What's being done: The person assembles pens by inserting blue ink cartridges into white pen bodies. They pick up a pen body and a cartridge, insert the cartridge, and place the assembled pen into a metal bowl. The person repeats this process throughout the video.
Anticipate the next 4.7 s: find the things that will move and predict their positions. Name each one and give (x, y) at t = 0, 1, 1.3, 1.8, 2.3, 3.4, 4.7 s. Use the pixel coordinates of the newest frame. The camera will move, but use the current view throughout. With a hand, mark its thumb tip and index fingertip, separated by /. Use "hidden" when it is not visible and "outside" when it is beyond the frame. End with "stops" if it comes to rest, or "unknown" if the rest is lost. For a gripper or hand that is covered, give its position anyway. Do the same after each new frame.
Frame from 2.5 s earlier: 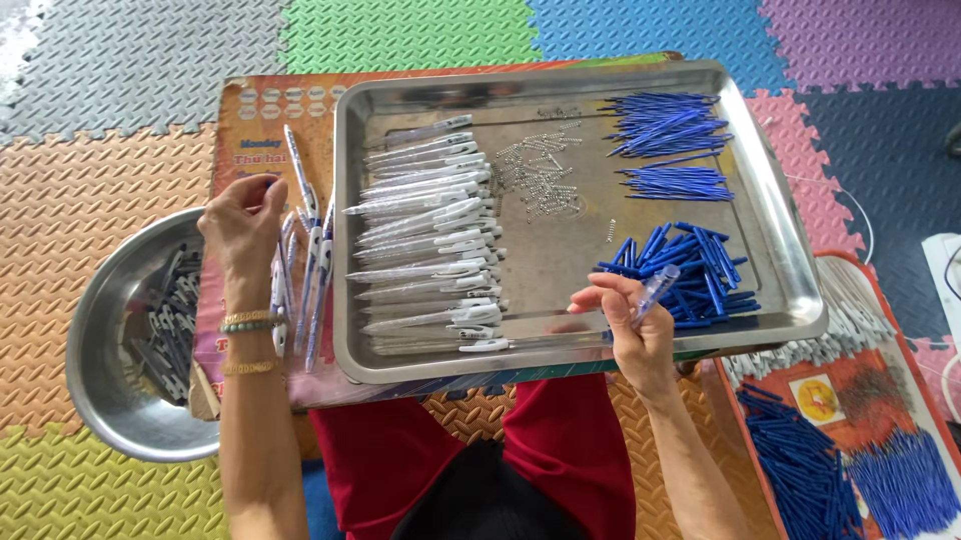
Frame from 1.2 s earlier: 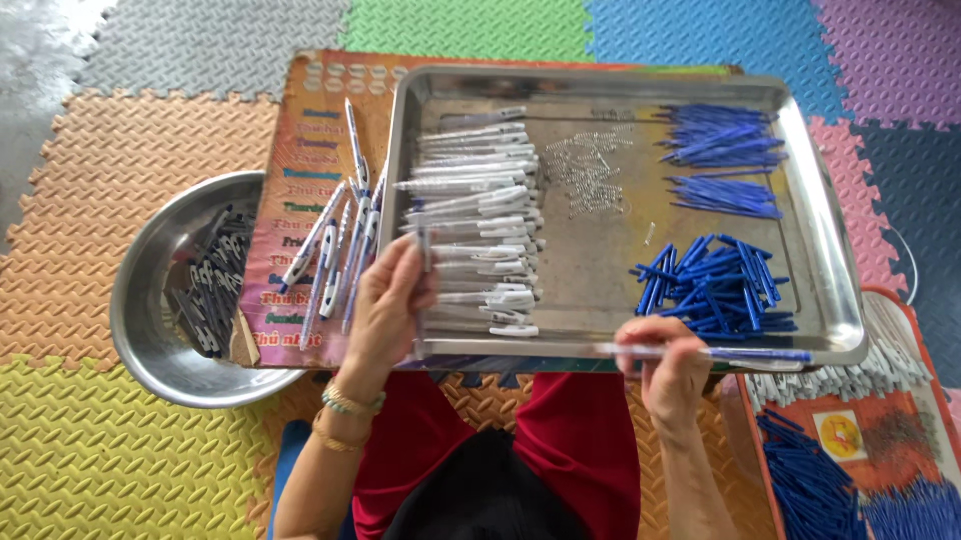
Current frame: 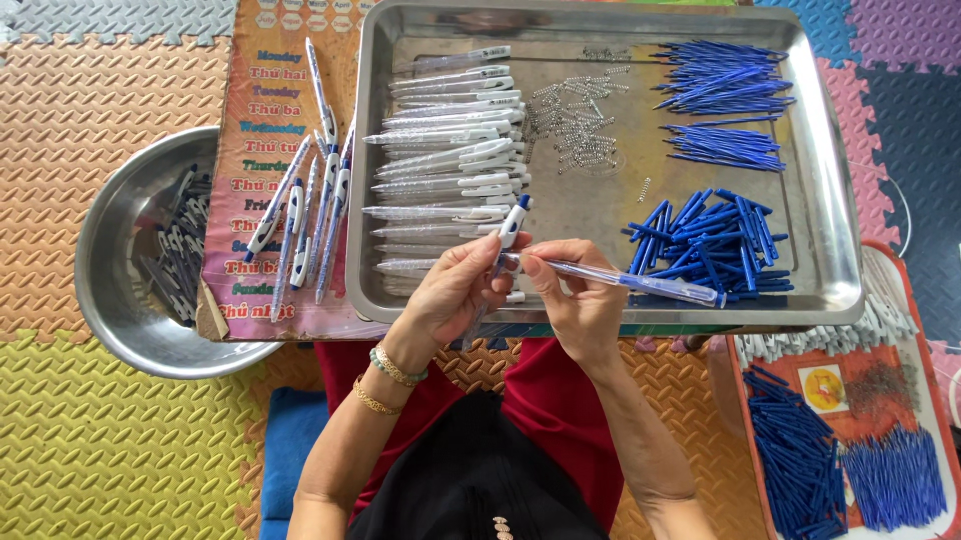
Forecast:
clear pen with blue end: (623, 279) (636, 289) (618, 321) (640, 271) (630, 273) (664, 170) (776, 190)
white and clear pen body: (497, 262) (522, 251) (526, 253) (516, 247) (516, 255) (528, 264) (559, 247)
blue pen plunger: (522, 202) (538, 197) (545, 194) (542, 186) (541, 188) (561, 204) (722, 199)
left hand: (495, 239)/(522, 239) (523, 240)/(533, 225) (527, 242)/(551, 231) (515, 231)/(532, 225) (511, 229)/(534, 226) (528, 237)/(553, 233) (576, 235)/(596, 228)
right hand: (521, 259)/(535, 254) (543, 253)/(559, 259) (543, 269)/(555, 265) (565, 241)/(567, 241) (553, 245)/(566, 245) (603, 200)/(581, 196) (732, 195)/(711, 207)

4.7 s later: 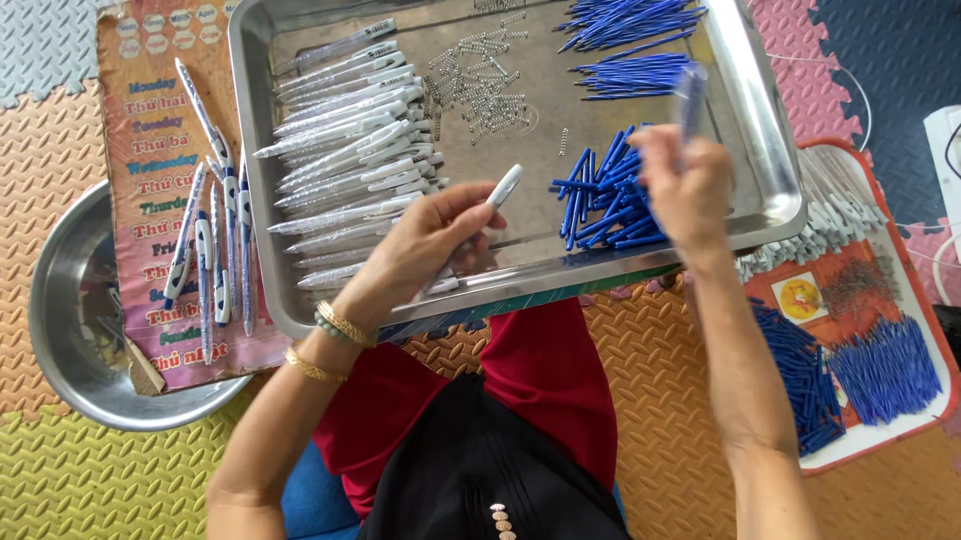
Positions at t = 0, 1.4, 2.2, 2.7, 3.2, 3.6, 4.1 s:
clear pen with blue end: (688, 117) (645, 52) (682, 38) (626, 75) (543, 156) (490, 138) (638, 237)
white and clear pen body: (473, 228) (431, 115) (358, 104) hidden hidden hidden hidden
thin blue ink cartridge: hidden (551, 106) (643, 63) hidden hidden hidden hidden
left hand: (485, 213)/(509, 200) (443, 115)/(445, 105) (340, 119)/(344, 97) (336, 102)/(346, 85) (379, 98)/(368, 64) (398, 101)/(406, 70) (216, 153)/(220, 134)
right hand: (645, 132)/(629, 149) (599, 99)/(592, 97) (696, 68)/(689, 62) (666, 86)/(646, 69) (572, 159)/(547, 142) (515, 139)/(500, 130) (602, 215)/(557, 198)

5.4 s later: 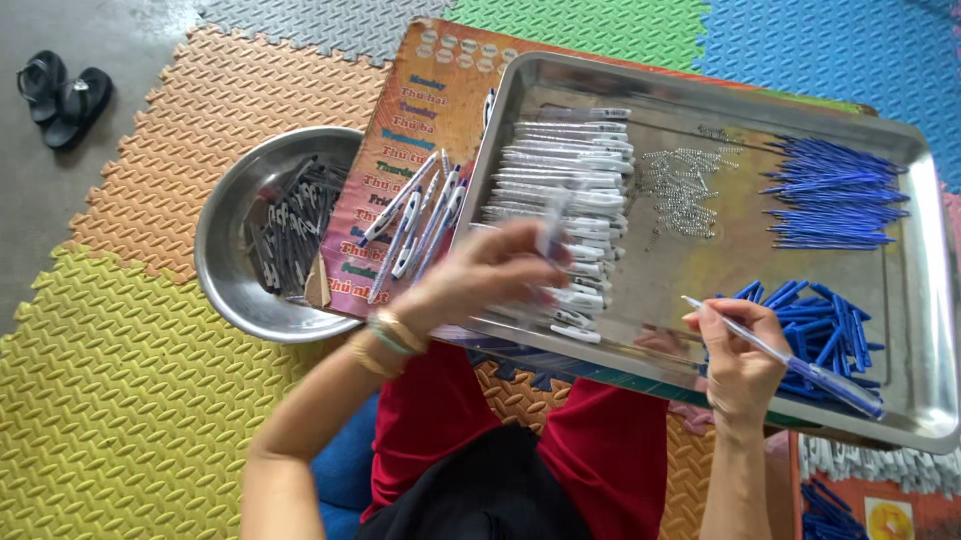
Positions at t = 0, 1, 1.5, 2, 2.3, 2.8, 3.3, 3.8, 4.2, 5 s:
clear pen with blue end: (781, 357) (763, 353) (749, 355) (742, 356) (663, 400) (767, 265) (853, 232) (941, 304) (875, 287) (956, 281)
white and clear pen body: (550, 240) (617, 305) (627, 311) (626, 313) (624, 309) (629, 313) (628, 324) (637, 329) (642, 331) (642, 226)
blue pen plunger: hidden (642, 244) (655, 258) (657, 260) (660, 257) (679, 272) (735, 271) (819, 320) hidden hidden
thin blue ink cartridge: hidden hidden hidden hidden hidden hidden (683, 290) (714, 297) (718, 300) (849, 259)
left hand: (551, 274)/(569, 247) (622, 311)/(636, 282) (631, 325)/(644, 294) (632, 329)/(642, 295) (637, 324)/(646, 293) (627, 326)/(639, 300) (633, 336)/(644, 308) (639, 339)/(653, 315) (641, 340)/(655, 318) (638, 217)/(630, 241)
right hand: (706, 308)/(716, 308) (677, 312)/(686, 313) (660, 311)/(671, 315) (654, 309)/(667, 314) (620, 320)/(630, 319) (698, 275)/(681, 263) (788, 244)/(763, 252) (870, 303)/(859, 309) (809, 301)/(797, 298) (929, 258)/(909, 267)

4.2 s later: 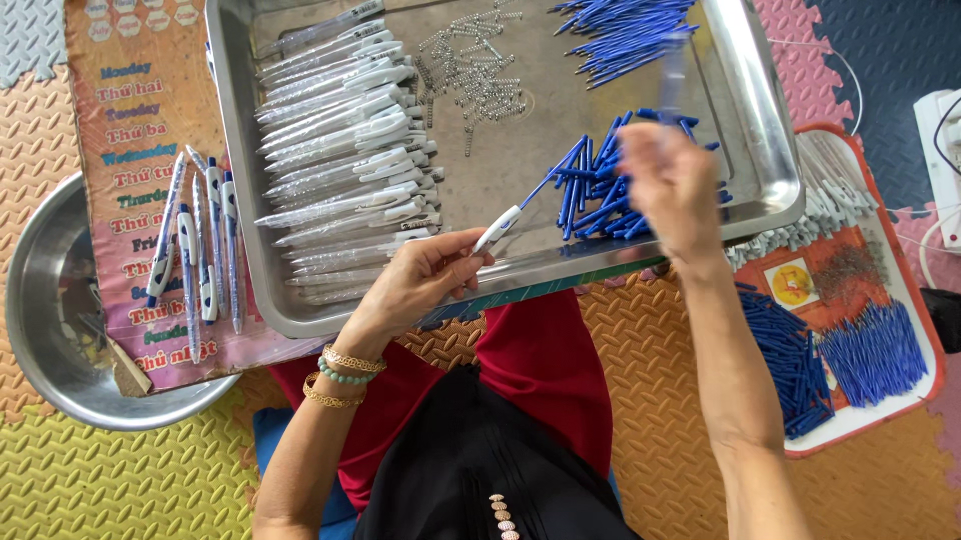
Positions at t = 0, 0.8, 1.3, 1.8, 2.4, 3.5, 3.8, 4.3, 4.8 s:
clear pen with blue end: (671, 98) (755, 47) (764, 76) (651, 185) (637, 192) (641, 194) (643, 217) (571, 225) (648, 246)
white and clear pen body: (470, 258) (430, 140) (417, 92) (333, 132) hidden hidden hidden hidden hidden
white and clear pen body: (167, 228) (167, 228) (167, 228) (167, 228) (164, 214) (266, 185) (351, 306) (466, 383) (472, 325)
thin blue ink cartridge: (550, 177) (664, 66) (652, 79) stops
left hand: (480, 264)/(490, 230) (433, 126)/(434, 158) (403, 86)/(409, 114) (328, 142)/(332, 119) (169, 229)/(151, 206) (264, 204)/(265, 184) (379, 316)/(382, 297) (468, 366)/(476, 357) (472, 328)/(492, 298)
right hand: (620, 142)/(613, 141) (725, 34)/(713, 51) (726, 79)/(680, 100) (611, 202)/(578, 221) (602, 208)/(575, 224) (603, 210)/(581, 220) (590, 236)/(553, 262) (505, 272)/(506, 266) (654, 244)/(581, 251)

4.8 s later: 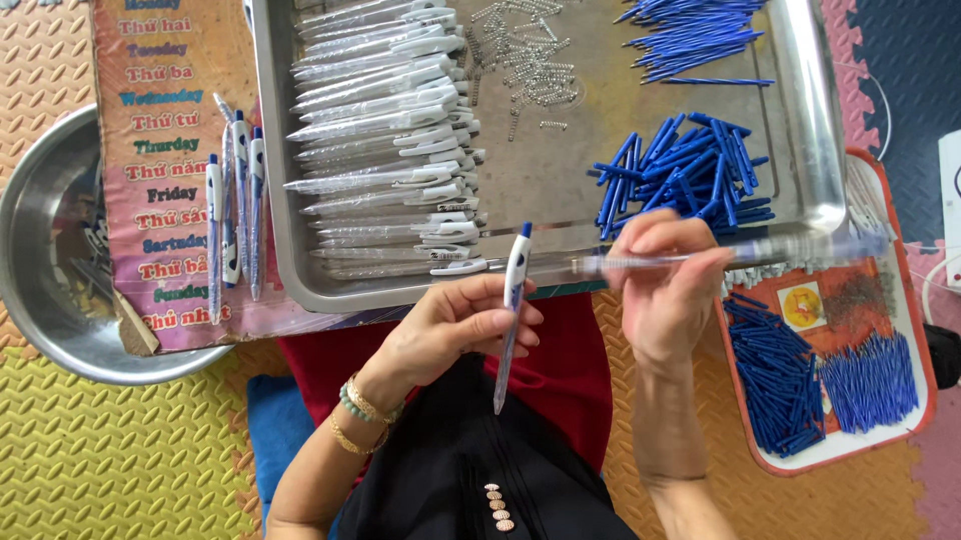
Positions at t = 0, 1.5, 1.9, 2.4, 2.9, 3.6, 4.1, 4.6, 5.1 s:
clear pen with blue end: (721, 255) (660, 327) (621, 377) (656, 162) (761, 80) (678, 132) (598, 151) (727, 99) (672, 120)
white and clear pen body: (512, 315) (519, 305) (522, 293) (517, 269) (513, 275) (515, 224) (492, 156) (480, 127) (486, 99)
blue pen plunger: (526, 231) (524, 224) (536, 207) (585, 181) (645, 150) hidden hidden hidden hidden
thin blue ink cartridge: hidden hidden hidden hidden hidden hidden (553, 160) (623, 143) (630, 139)
left hand: (513, 318)/(533, 289) (525, 310)/(536, 262) (528, 297)/(539, 247) (521, 271)/(543, 229) (519, 274)/(552, 240) (508, 231)/(532, 187) (492, 161)/(496, 173) (495, 131)/(471, 133) (476, 105)/(508, 98)
right hand: (730, 253)/(642, 252) (535, 294)/(563, 301) (530, 304)/(541, 307) (580, 190)/(560, 194) (698, 96)/(673, 117) (631, 158)/(596, 159) (566, 156)/(546, 151) (673, 136)/(666, 137) (655, 142)/(652, 134)

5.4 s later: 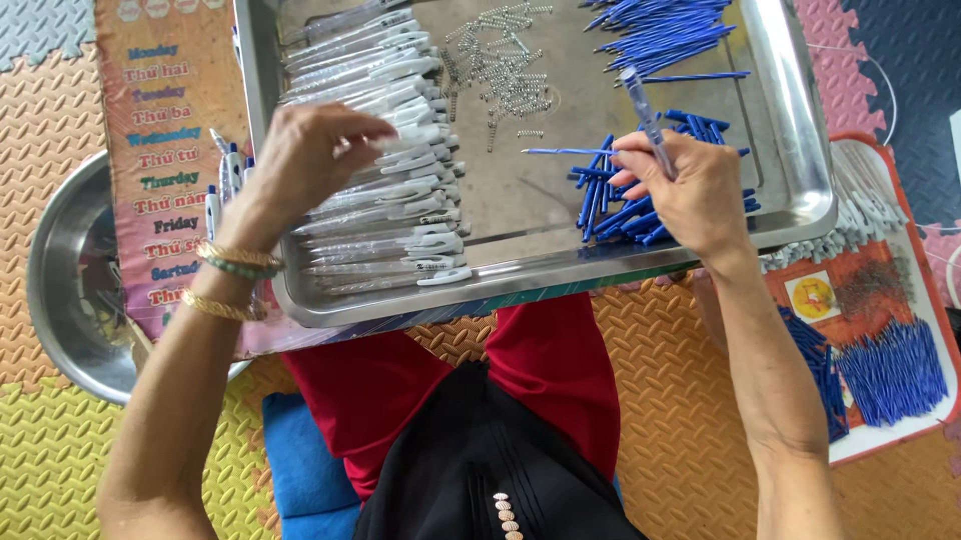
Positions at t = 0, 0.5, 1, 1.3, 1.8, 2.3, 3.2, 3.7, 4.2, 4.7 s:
clear pen with blue end: (649, 125) (760, 194) (835, 212) (727, 79) (689, 77) (750, 85) (698, 260) (674, 274) (652, 292) (565, 289)
white and clear pen body: (217, 258) (217, 258) (217, 258) (217, 258) (217, 258) (217, 258) (217, 258) (229, 279) (217, 274) (430, 294)
thin blue ink cartridge: (578, 152) (664, 211) hidden hidden hidden hidden hidden hidden hidden hidden
left hand: (380, 137)/(389, 132) (604, 209)/(613, 208) (631, 164)/(626, 173) (513, 115)/(501, 131) (444, 78)/(459, 83) (214, 199)/(192, 210) (156, 220)/(170, 225) (260, 245)/(244, 237) (230, 266)/(236, 236) (435, 299)/(451, 261)
right hand: (616, 153)/(613, 153) (693, 216)/(688, 207) (816, 214)/(846, 239) (732, 93)/(736, 77) (719, 83)/(699, 71) (719, 74)/(714, 71) (688, 249)/(625, 248) (672, 260)/(614, 266) (616, 273)/(588, 291) (464, 285)/(478, 282)

